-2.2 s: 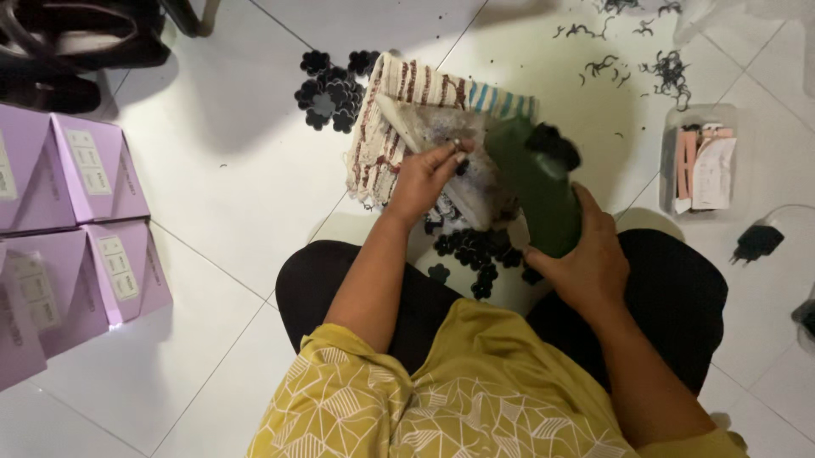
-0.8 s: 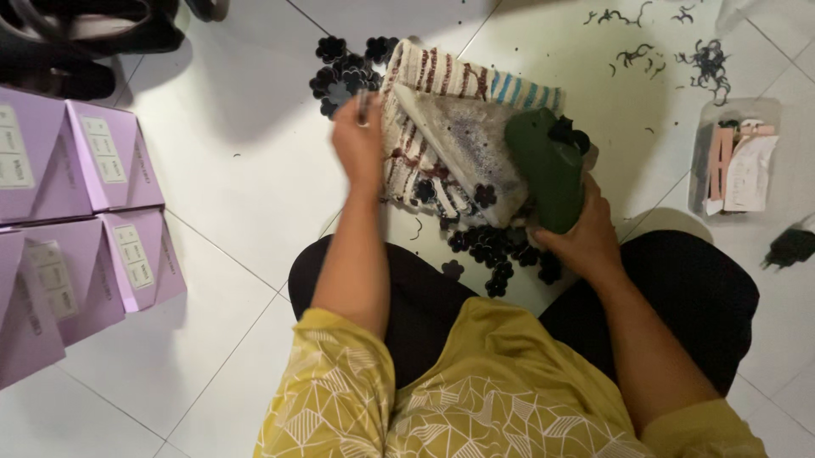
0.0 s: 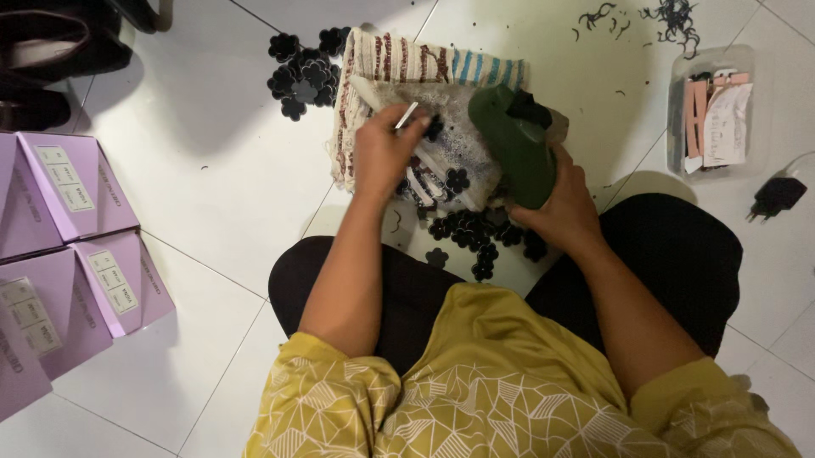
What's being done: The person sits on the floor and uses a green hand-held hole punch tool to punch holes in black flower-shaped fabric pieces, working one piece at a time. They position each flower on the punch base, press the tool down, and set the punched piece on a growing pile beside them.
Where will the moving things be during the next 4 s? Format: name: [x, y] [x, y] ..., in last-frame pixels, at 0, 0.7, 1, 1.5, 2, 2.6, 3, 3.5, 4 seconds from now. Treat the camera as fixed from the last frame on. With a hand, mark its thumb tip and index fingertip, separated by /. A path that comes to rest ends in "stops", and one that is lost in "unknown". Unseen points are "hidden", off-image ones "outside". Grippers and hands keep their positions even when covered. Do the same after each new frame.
green shoe last with black loop: [513, 144] [512, 145] [511, 145] [511, 146] [542, 119] [512, 136] [588, 197] [720, 207] [507, 153]
thin metal punch rod: [406, 116] [409, 102] [413, 102] [425, 107] [440, 121] [446, 127] [451, 123] [459, 123] [434, 109]
left hand: [423, 125]/[417, 119] [419, 102]/[429, 82] [423, 105]/[433, 85] [437, 117]/[445, 98] [442, 136]/[452, 117] [445, 137]/[453, 120] [450, 140]/[460, 121] [455, 137]/[461, 120] [437, 119]/[443, 102]
right hand: [512, 215]/[557, 142] [507, 214]/[554, 141] [508, 215]/[556, 140] [508, 215]/[556, 142] [532, 205]/[582, 139] [505, 223]/[559, 147] [515, 227]/[559, 169] [545, 224]/[590, 163] [510, 228]/[551, 145]

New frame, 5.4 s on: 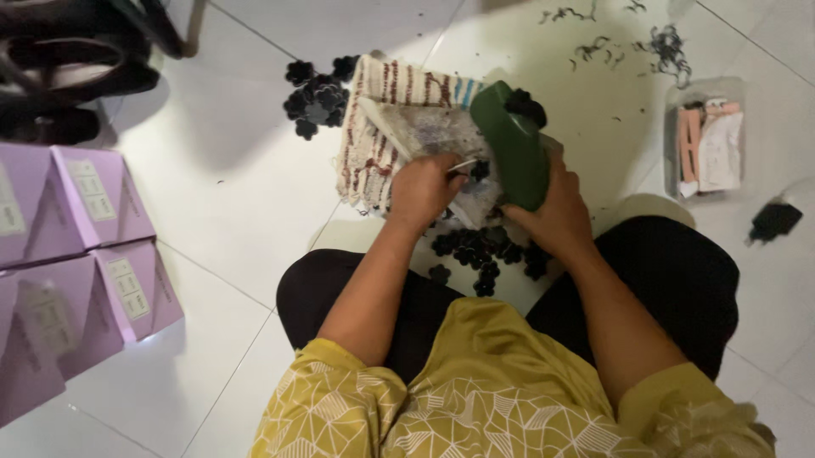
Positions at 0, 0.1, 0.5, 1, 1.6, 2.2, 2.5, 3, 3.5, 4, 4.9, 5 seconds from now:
green shoe last with black loop: [512, 144] [513, 143] [515, 143] [522, 143] [519, 145] [511, 145] [510, 145] [511, 147] [511, 147] [510, 147] [726, 253] [703, 267]
thin metal punch rod: [462, 164] [468, 164] [473, 158] [380, 104] [294, 127] [431, 139] [418, 141] [419, 122] [423, 123] [430, 126] [448, 145] [449, 145]
black flower cutout: hidden hidden hidden hidden [310, 127] [388, 141] [434, 149] [437, 155] stops
left hand: [463, 182]/[460, 166] [467, 178]/[466, 158] [482, 167]/[471, 157] [393, 102]/[379, 92] [317, 122]/[305, 119] [431, 148]/[438, 133] [429, 147]/[428, 138] [421, 124]/[428, 112] [425, 126]/[434, 113] [433, 130]/[442, 114] [444, 155]/[451, 141] [445, 156]/[451, 141]
right hand: [505, 213]/[552, 140] [507, 212]/[549, 136] [511, 214]/[555, 138] [515, 211]/[558, 137] [514, 215]/[557, 140] [506, 215]/[549, 140] [506, 216]/[550, 142] [507, 216]/[553, 141] [506, 217]/[550, 142] [504, 218]/[552, 144] [586, 250]/[657, 171] [531, 244]/[587, 174]

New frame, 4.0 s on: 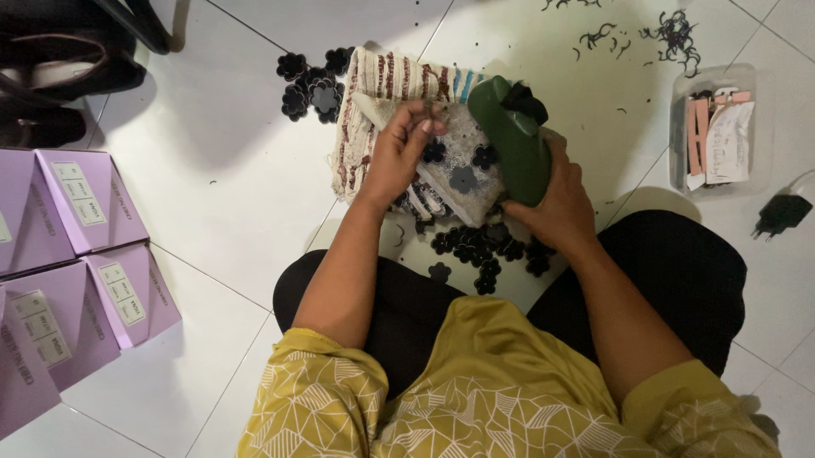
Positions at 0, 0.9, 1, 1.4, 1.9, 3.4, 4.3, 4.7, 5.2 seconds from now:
green shoe last with black loop: [511, 140] [737, 254] [710, 267] [542, 123] [505, 160] [516, 148] [517, 134] stops
thin metal punch rod: [428, 120] [447, 138] [448, 139] [445, 139] hidden [420, 116] [340, 159] [336, 152] [381, 162]
black flower cutout: [484, 156] [484, 156] [484, 156] [484, 156] [484, 156] [484, 156] [490, 184] [475, 180] [472, 178]
left hand: [431, 123]/[440, 107] [443, 149]/[450, 134] [444, 150]/[450, 135] [444, 148]/[452, 133] [441, 148]/[448, 130] [421, 114]/[432, 100] [347, 156]/[348, 136] [357, 156]/[356, 147] [399, 190]/[385, 173]
right hand: [505, 212]/[553, 136] [590, 247]/[664, 166] [534, 240]/[591, 168] [527, 231]/[587, 151] [506, 237]/[555, 166] [523, 217]/[562, 141] [503, 186]/[501, 171] [484, 176]/[476, 159] [466, 187]/[471, 166]

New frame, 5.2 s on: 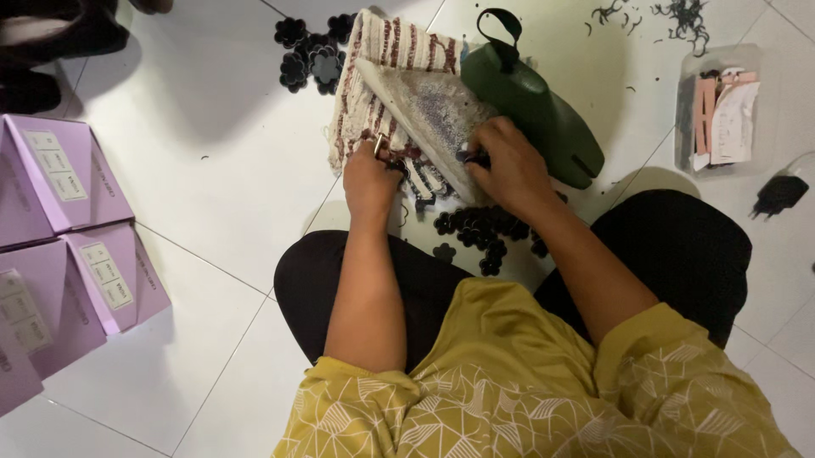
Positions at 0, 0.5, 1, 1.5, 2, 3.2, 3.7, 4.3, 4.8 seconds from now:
green shoe last with black loop: [530, 112] [530, 112] [530, 112] [522, 102] [516, 102] [506, 101] stops
thin metal punch rod: [378, 144] [379, 152] [402, 152] [281, 69] [317, 83] [420, 128] [389, 76] [391, 76] [402, 82]
black flower cutout: hidden hidden hidden [295, 67] [336, 66] [419, 104] stops
left hand: [396, 173]/[382, 155] [387, 172]/[382, 161] [428, 161]/[426, 157] [310, 65]/[276, 55] [353, 83]/[340, 82] [428, 142]/[424, 131] [396, 67]/[402, 47] [397, 66]/[403, 45] [409, 73]/[416, 60]
right hand: [468, 169]/[473, 147] [490, 150]/[471, 122] [508, 200]/[499, 189] [525, 161]/[570, 83] [517, 160]/[557, 86] [504, 164]/[544, 86] stops

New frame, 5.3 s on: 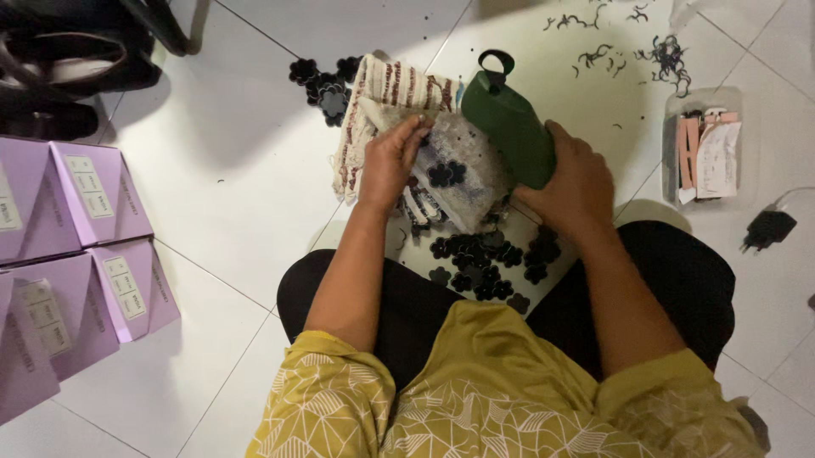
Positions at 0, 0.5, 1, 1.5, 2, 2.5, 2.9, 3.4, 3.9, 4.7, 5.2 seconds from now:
green shoe last with black loop: [509, 130] [512, 132] [721, 211] [674, 78] [497, 139] [477, 160] [499, 137] stops
thin metal punch rod: [423, 123] [436, 118] [438, 121] [439, 122] [425, 121] [351, 112] [443, 156] [444, 161] [412, 146] [408, 132] [427, 135]
black flower cutout: [439, 176] [439, 176] [439, 176] [439, 176] [439, 176] [439, 176] [439, 176] [445, 178] [431, 156] stops
left hand: [423, 134]/[425, 118] [432, 131]/[435, 117] [440, 131]/[442, 114] [438, 133]/[439, 114] [430, 124]/[427, 110] [356, 108]/[360, 95] [443, 157]/[453, 153] [446, 186]/[439, 163] [422, 150]/[416, 144] [411, 126]/[421, 116] [437, 143]/[445, 134]
right hand: [515, 191]/[550, 120] [484, 197]/[535, 134] [541, 203]/[575, 153] [529, 205]/[570, 144] [495, 212]/[535, 141] [488, 222]/[512, 149] [498, 200]/[533, 133] [489, 203]/[528, 135] stops

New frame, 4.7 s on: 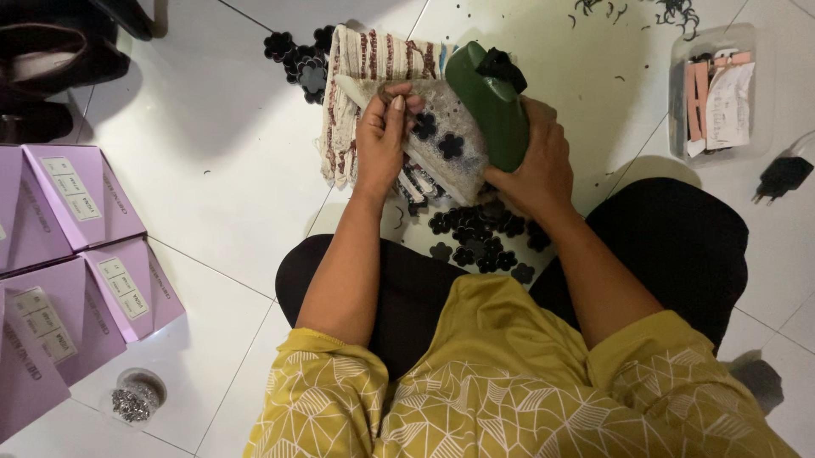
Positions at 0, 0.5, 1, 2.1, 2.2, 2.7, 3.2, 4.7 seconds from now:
green shoe last with black loop: [489, 106] [489, 106] [619, 63] [479, 118] [509, 90] [490, 115] [484, 143] [494, 107]
thin metal punch rod: [397, 103] [418, 105] [434, 111] [438, 110] [439, 110] [432, 117] [347, 99] [437, 125]
left hand: [400, 97]/[410, 85] [428, 113]/[437, 103] [432, 122]/[435, 103] [431, 126]/[432, 111] [437, 122]/[437, 105] [433, 121]/[432, 103] [345, 95]/[359, 92] [437, 128]/[448, 119]
right hand: [487, 174]/[524, 98] [487, 173]/[526, 98] [537, 186]/[576, 127] [485, 200]/[521, 116] [506, 192]/[555, 115] [495, 195]/[532, 107] [503, 207]/[523, 127] [495, 184]/[531, 100]

